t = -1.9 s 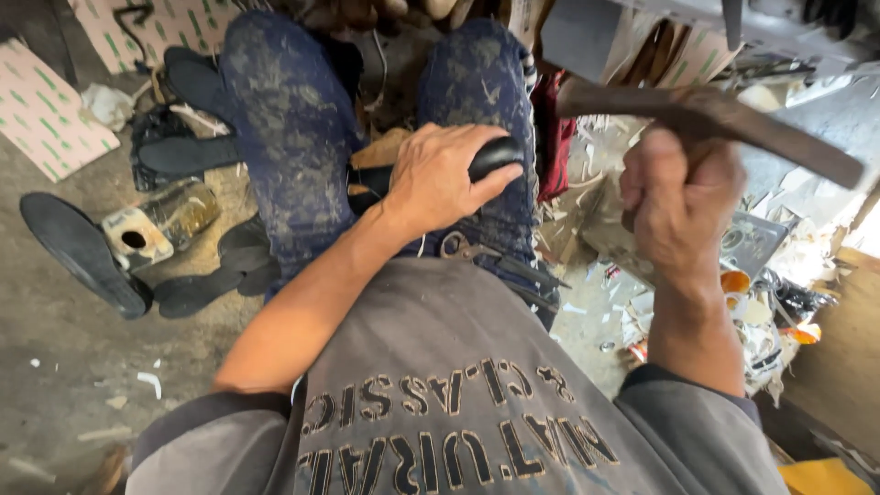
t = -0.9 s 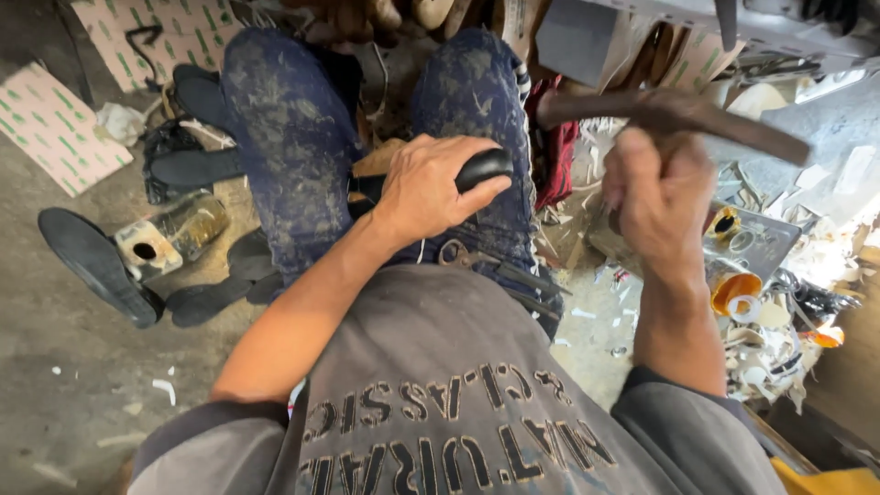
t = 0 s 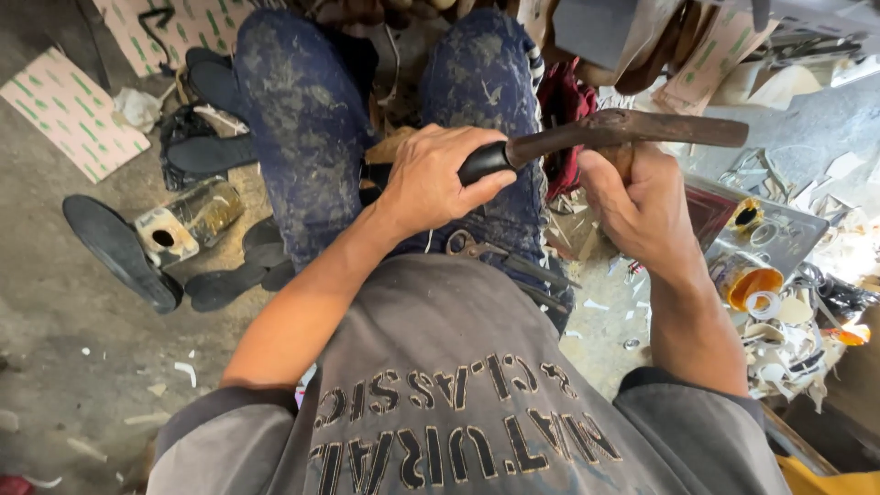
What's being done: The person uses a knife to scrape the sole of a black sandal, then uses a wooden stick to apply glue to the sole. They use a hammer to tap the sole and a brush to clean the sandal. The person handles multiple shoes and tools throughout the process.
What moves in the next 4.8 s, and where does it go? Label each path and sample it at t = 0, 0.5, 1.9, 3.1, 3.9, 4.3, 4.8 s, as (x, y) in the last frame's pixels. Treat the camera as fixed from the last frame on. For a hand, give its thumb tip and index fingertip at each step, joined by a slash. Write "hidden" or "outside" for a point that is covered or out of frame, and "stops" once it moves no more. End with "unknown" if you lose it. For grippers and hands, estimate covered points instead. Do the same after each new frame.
cobbler's hammer: (619, 132) (613, 133) (536, 238) (563, 218) (516, 203) (505, 196) (433, 226)
black shoe on a wooden last: (433, 162) (437, 159) (414, 205) (410, 195) (362, 198) (354, 213) (348, 197)
left hand: (511, 176)/(506, 140) (504, 178)/(501, 138) (463, 239)/(471, 193) (445, 226)/(447, 185) (380, 225)/(397, 175) (280, 186)/(366, 201) (268, 158)/(356, 179)
right hand: (586, 152)/(595, 208) (589, 145)/(583, 197) (527, 249)/(538, 234) (555, 226)/(571, 231) (468, 219)/(501, 238) (469, 218)/(486, 262) (434, 230)/(448, 225)

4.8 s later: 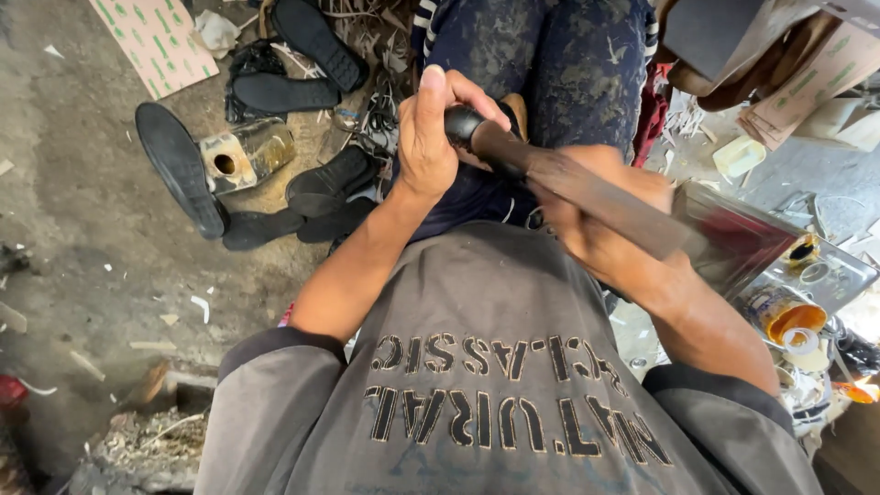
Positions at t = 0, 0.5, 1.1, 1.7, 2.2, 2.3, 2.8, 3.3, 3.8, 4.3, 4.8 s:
cobbler's hammer: (567, 180) (555, 172) (575, 169) (669, 151) (726, 187) (743, 183) (798, 189) (759, 181) (785, 138) (736, 202) (710, 255)
black shoe on a wooden last: (484, 138) (479, 143) (478, 143) (480, 134) (568, 157) (578, 146) (564, 140) (555, 138) (558, 166) (548, 186) (539, 170)
left hand: (427, 79)/(490, 124) (424, 84)/(485, 129) (409, 65)/(473, 115) (419, 62)/(495, 110) (622, 196)/(629, 143) (629, 192)/(629, 150) (635, 171)/(622, 137) (634, 168)/(616, 134) (607, 206)/(620, 153) (578, 232)/(597, 181) (592, 218)/(603, 170)
right hand: (572, 182)/(578, 184) (561, 182)/(563, 163) (555, 179)/(559, 164) (634, 159)/(626, 174) (709, 189)/(694, 207) (719, 198)/(705, 215) (728, 196)/(740, 174) (704, 186)/(706, 176) (745, 139)/(723, 190) (693, 215)/(681, 235) (672, 254)/(684, 236)

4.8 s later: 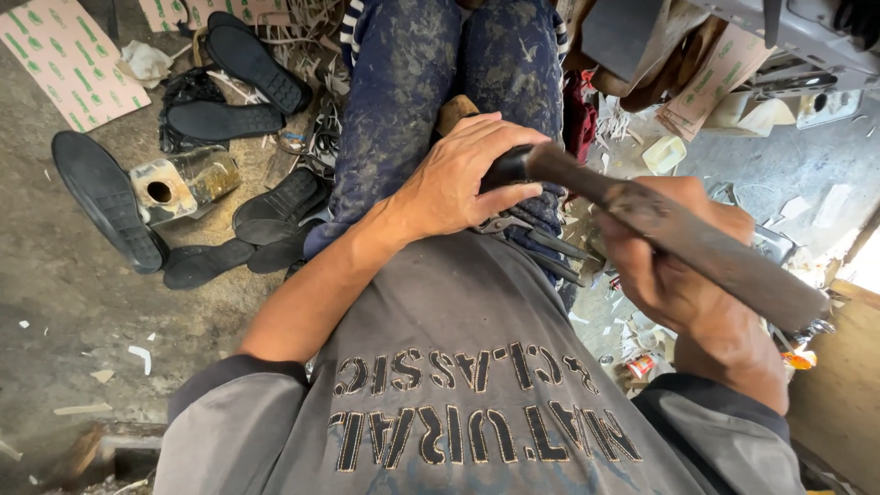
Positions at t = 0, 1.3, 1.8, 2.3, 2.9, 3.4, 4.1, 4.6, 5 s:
cobbler's hammer: (646, 214) outside outside outside stops
black shoe on a wooden last: (481, 154) (488, 112) (495, 98) (506, 95) (512, 87) (511, 72) (506, 84) (498, 82) (499, 93)
wide-bladed knife: (771, 21) (771, 21) (771, 21) outside (547, 114) (551, 81) (555, 46) (552, 89) (549, 69)
left hand: (536, 194)/(542, 149) (516, 88)/(511, 39) (523, 74)/(519, 42) (533, 64)/(530, 23) (512, 3)/(543, 26) outside/(538, 23) (487, 5)/(531, 37) outside/(526, 34) (473, 11)/(524, 37)
right hand: (612, 216)/(621, 198) outside/(611, 8) outside outside (559, 114)/(553, 131) (558, 81)/(557, 102) (556, 63)/(560, 80) (555, 85)/(565, 97) (560, 68)/(570, 78)

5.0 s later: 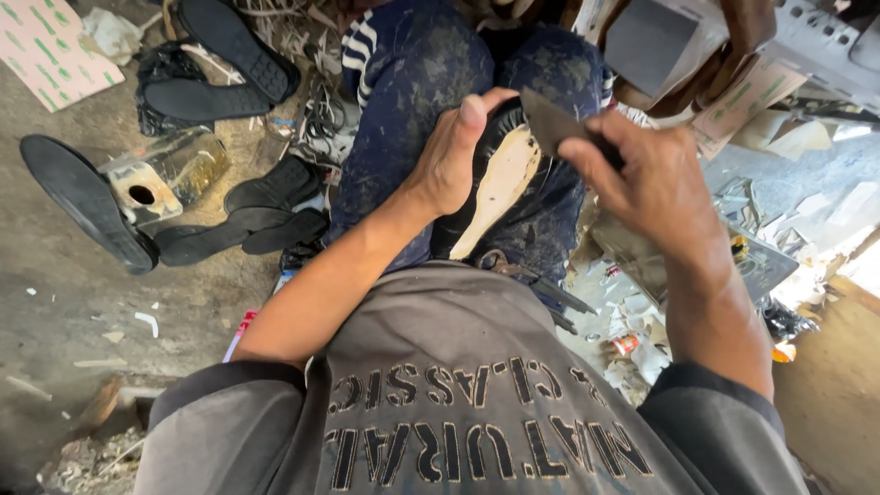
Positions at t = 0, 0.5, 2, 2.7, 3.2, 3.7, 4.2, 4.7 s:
black shoe on a wooden last: (498, 179) (505, 177) (505, 221) (471, 193) (472, 185) (479, 184) stops
wide-bladed knife: (561, 128) (559, 118) (674, 197) (542, 206) (529, 182) (525, 162) (533, 108) (529, 126)
left hand: (472, 106)/(535, 100) (463, 102)/(542, 100) (522, 188)/(538, 133) (486, 247)/(459, 174) (488, 240)/(457, 167) (490, 243)/(460, 176) (487, 240)/(461, 178) (486, 239)/(467, 178)
right hand: (570, 152)/(582, 151) (566, 136)/(590, 120) (663, 187)/(671, 167) (538, 195)/(527, 198) (527, 186)/(516, 191) (523, 174)/(523, 186) (536, 127)/(550, 140) (545, 138)/(565, 133)

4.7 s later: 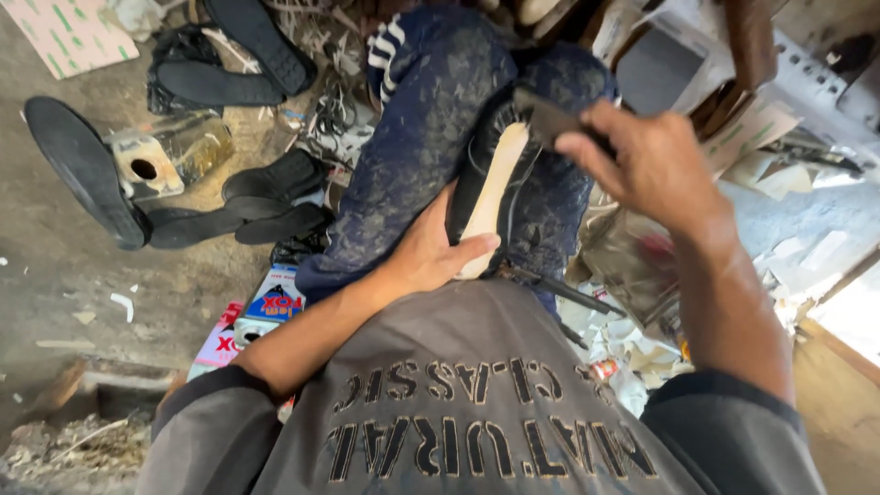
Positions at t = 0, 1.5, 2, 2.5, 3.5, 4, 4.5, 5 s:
cobbler's hammer: (751, 34) (751, 34) (807, 97) (685, 207) outside (738, 35) (727, 98) (713, 181)
black shoe on a wooden last: (495, 186) (511, 162) (491, 178) (490, 184) (513, 191) (529, 218) (523, 185) (518, 173)
wide-bladed knife: (557, 122) (853, 14) (838, 65) stops
left hand: (492, 241)/(477, 180) (516, 218)/(474, 107) (523, 195)/(526, 122) (516, 189)/(532, 131) (480, 168)/(453, 77) (555, 234)/(539, 148) (564, 173)/(560, 103) (559, 162)/(554, 98)
right hand: (559, 146)/(577, 144) (850, 33)/outside (735, 107)/(759, 78) (635, 229)/(647, 223) (706, 14)/outside (737, 76)/(774, 34) unknown

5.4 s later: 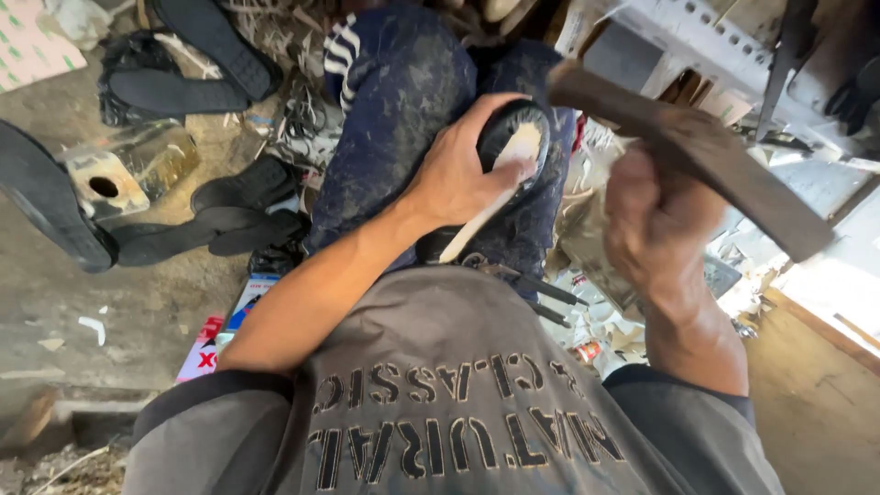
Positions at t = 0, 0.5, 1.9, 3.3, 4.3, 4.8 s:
cobbler's hammer: (687, 142) (709, 161) (654, 241) (649, 334) outside (704, 7)
black shoe on a wooden last: (495, 172) (502, 181) (485, 205) (490, 256) (413, 394) (453, 200)
left hand: (527, 169)/(521, 107) (535, 192)/(543, 112) (576, 234)/(564, 199) (531, 298)/(539, 251) (418, 383)/(482, 322) (214, 86)/(228, 73)
right hand: (623, 161)/(620, 177) (653, 183)/(636, 216) (655, 255)/(643, 265) (619, 347)/(634, 331) (668, 43)/outside (493, 244)/(499, 185)

